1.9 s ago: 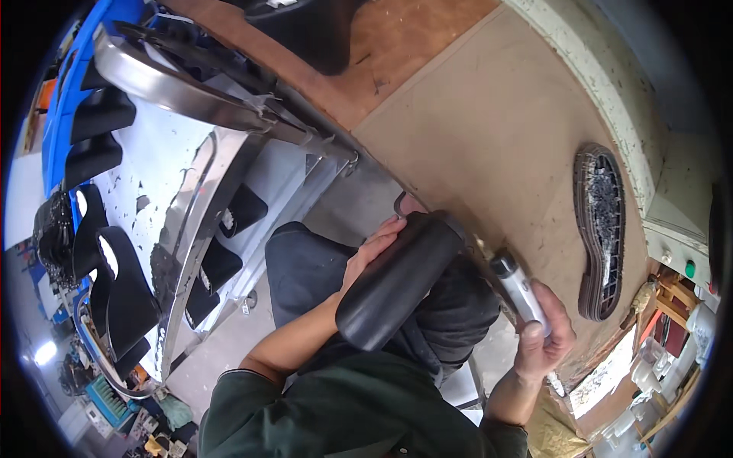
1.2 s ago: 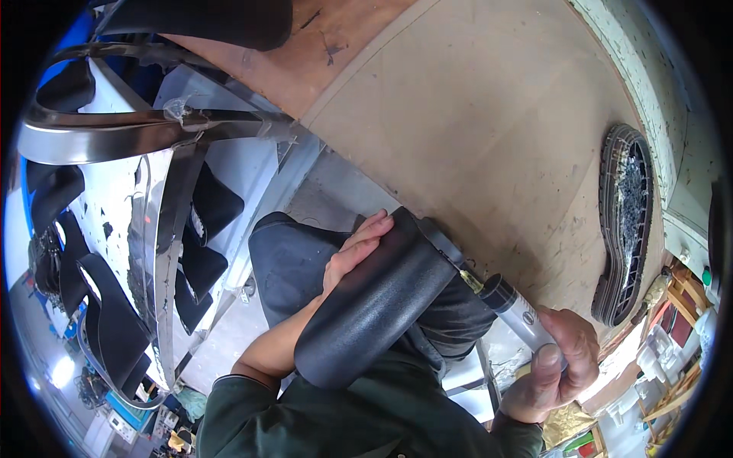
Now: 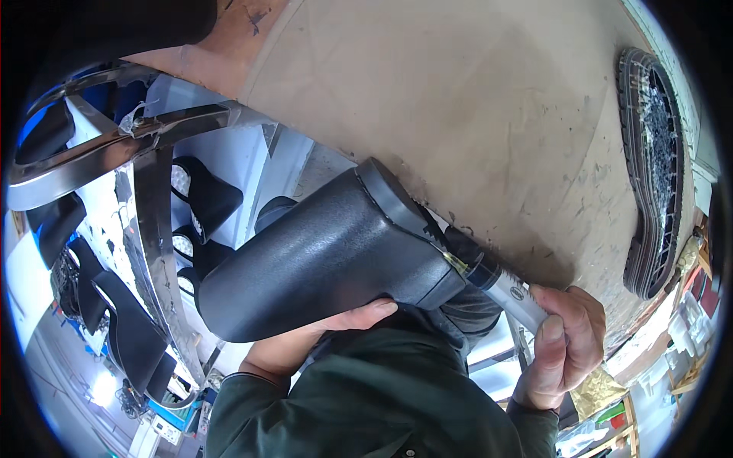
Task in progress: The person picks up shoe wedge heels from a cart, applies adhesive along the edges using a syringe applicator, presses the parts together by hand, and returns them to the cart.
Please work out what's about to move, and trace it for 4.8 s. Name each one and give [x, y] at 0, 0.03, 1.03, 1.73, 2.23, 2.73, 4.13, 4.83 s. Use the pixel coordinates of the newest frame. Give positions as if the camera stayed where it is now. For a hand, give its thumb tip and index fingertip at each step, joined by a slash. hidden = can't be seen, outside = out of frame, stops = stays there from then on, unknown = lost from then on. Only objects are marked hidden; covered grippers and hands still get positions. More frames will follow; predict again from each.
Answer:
black wedge heel: [332, 254] [331, 253] [351, 242] [388, 270] [401, 296] [375, 378] [433, 207] [432, 229]
syringe glue applicator: [511, 294] [511, 296] [526, 353] [523, 381] [518, 381] [569, 406] [644, 311] [526, 298]
left hand: [381, 306]/[384, 237] [380, 306]/[383, 238] [357, 315]/[363, 230] [322, 300]/[354, 234] [298, 315]/[373, 244] [268, 361]/[385, 348] [433, 252]/[379, 188] [424, 258]/[372, 198]
right hand: [546, 325]/[542, 289] [546, 325]/[542, 290] [548, 379]/[553, 348] [540, 403]/[547, 377] [534, 400]/[536, 373] [417, 441]/[492, 424] [628, 342]/[650, 307] [523, 337]/[549, 290]

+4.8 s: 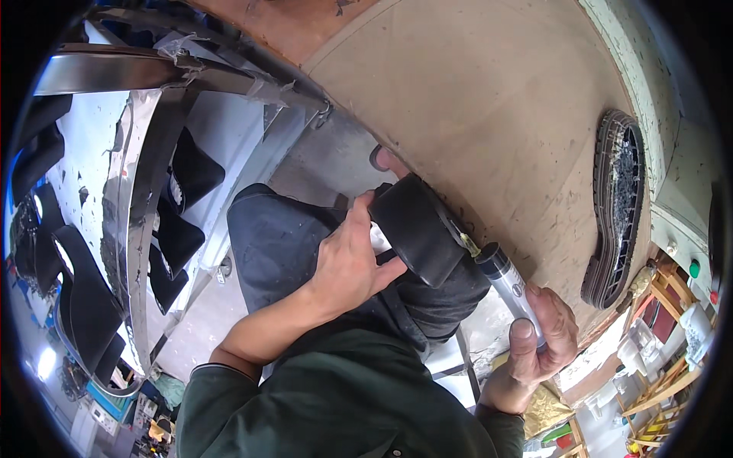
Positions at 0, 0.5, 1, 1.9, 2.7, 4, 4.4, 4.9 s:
black wedge heel: [417, 231] [414, 232] [405, 239] [364, 238] [365, 270] [386, 309] [344, 301] [374, 430]
syringe glue applicator: [510, 290] [510, 298] [514, 311] [501, 342] [489, 369] [481, 376] [606, 285] [618, 292]
left hand: [403, 259]/[369, 195] [403, 259]/[366, 194] [398, 284]/[376, 203] [395, 337]/[397, 264] [383, 354]/[386, 259] [353, 339]/[398, 262] [377, 369]/[385, 318] [356, 412]/[347, 440]
right hand: [507, 323]/[530, 283] [517, 333]/[532, 294] [538, 348]/[539, 311] [519, 368]/[527, 336] [509, 393]/[513, 363] [501, 391]/[495, 369] [595, 306]/[613, 284] outside

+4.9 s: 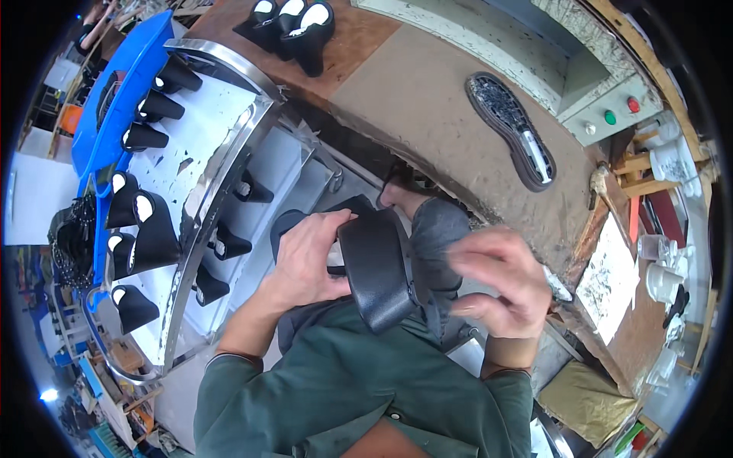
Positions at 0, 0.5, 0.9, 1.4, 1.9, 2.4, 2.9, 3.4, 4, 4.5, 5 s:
black wedge heel: [378, 269] [362, 280] [279, 195] [221, 99] stops
black wedge heel: [155, 232] [155, 232] [155, 232] [155, 232] [145, 233] [332, 260] [397, 181] [370, 180] [378, 200] [378, 197] [367, 203]
syringe glue applicator: [535, 155] [535, 155] [535, 155] [535, 155] [535, 155] [535, 155] [535, 155] [530, 155] [437, 152] stops
left hand: [364, 268]/[349, 211] [342, 293]/[321, 233] [315, 243]/[267, 195] [203, 244]/[169, 239] [172, 239]/[161, 243] [282, 234]/[266, 166] [403, 229]/[384, 180] [391, 209]/[383, 177] [397, 214]/[371, 177] [390, 207]/[372, 177] [389, 220]/[368, 182]
right hand: [446, 318]/[452, 259] [527, 359]/[496, 343] [441, 226]/[460, 188] [235, 116]/[250, 74] [274, 130]/[294, 95] [369, 248]/[330, 199] [476, 180]/[497, 157] [535, 182]/[540, 154] [450, 175]/[459, 158] [453, 160]/[457, 155] [459, 160]/[461, 159]

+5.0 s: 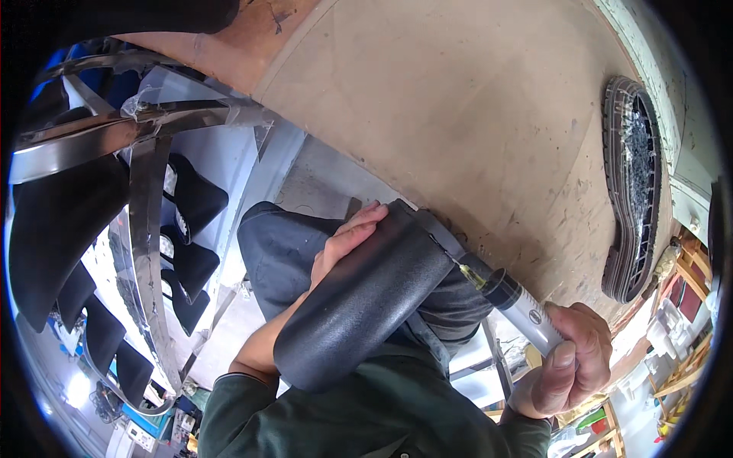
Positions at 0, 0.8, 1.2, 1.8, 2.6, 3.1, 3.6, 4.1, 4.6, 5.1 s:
black wedge heel: [364, 298] [341, 282] [343, 276] [345, 272] [350, 267] [385, 280] [406, 304] [406, 309] [435, 372] outside
syringe glue applicator: [525, 313] [512, 317] [507, 316] [504, 317] [509, 347] [514, 373] [514, 393] [511, 401] [557, 373] [554, 442]
left hand: [400, 281]/[365, 224] [395, 318]/[392, 255] [394, 329]/[394, 265] [392, 329]/[389, 267] [375, 335]/[379, 268] [377, 334]/[378, 260] [355, 333]/[394, 277] [347, 320]/[392, 275] [348, 342]/[432, 325] [368, 402]/[395, 375]
right hand: [552, 351]/[555, 303] [535, 353]/[541, 311] [531, 353]/[535, 311] [536, 342]/[529, 313] [534, 369]/[532, 343] [533, 392]/[533, 368] [529, 407]/[526, 385] [527, 415]/[519, 391] [515, 402]/[546, 373] [437, 401]/[499, 419]

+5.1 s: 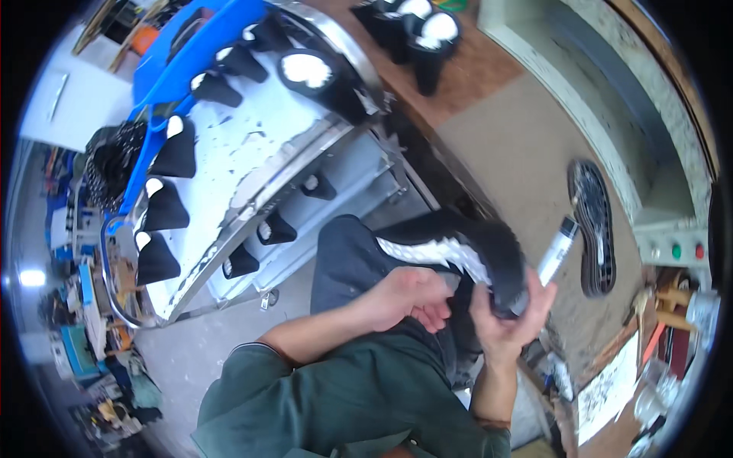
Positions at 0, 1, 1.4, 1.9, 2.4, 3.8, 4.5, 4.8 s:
black wedge heel: [458, 254] [473, 239] [469, 244] [467, 250] [457, 249] [448, 244] [456, 258] [452, 260]
syringe glue applicator: [555, 252] [588, 288] [522, 256] [530, 259] [529, 273] [517, 331] [513, 357] [510, 358]
left hand: [437, 280]/[449, 283] [461, 265]/[445, 217] [458, 263]/[443, 216] [452, 275]/[443, 219] [453, 289]/[449, 231] [461, 274]/[456, 236] [457, 227]/[465, 228] [455, 222]/[460, 224]
right hand: [479, 289]/[522, 264] [584, 304]/[595, 287] [526, 271]/[533, 254] [548, 265]/[548, 258] [550, 282]/[545, 273] [539, 343]/[535, 330] [528, 371]/[530, 354] [526, 372]/[525, 356]

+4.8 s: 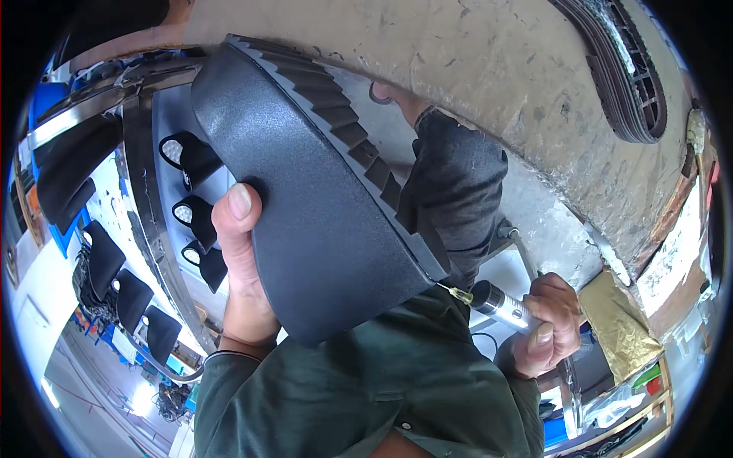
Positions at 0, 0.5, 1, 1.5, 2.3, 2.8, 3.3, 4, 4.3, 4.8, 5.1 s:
black wedge heel: [321, 195] [319, 255] [177, 305] [90, 234] [93, 197] stops
black wedge heel: [102, 258] [102, 258] [102, 258] [102, 258] [96, 254] [88, 316] [380, 319] [381, 305] [255, 274] [481, 180] [482, 181]
syringe glue applicator: [504, 307] [650, 125] [646, 71] stops
left hand: [222, 187]/[292, 134] [260, 277]/[305, 177] [163, 259]/[180, 222] [122, 283]/[118, 252] [105, 254]/[105, 280] [135, 361]/[108, 350] [226, 406]/[230, 380] [396, 404]/[303, 258] [316, 341]/[232, 219] [386, 346]/[242, 270] [403, 366]/[274, 315]
right hand: [534, 329]/[530, 299] [645, 161]/[662, 131] [283, 359]/[231, 363] [114, 234]/[82, 192] [174, 217]/[143, 181] [193, 288]/[186, 237] [567, 197]/[363, 240] [476, 344]/[416, 187] [499, 143]/[544, 110] [553, 108]/[569, 101] [549, 97]/[569, 89]

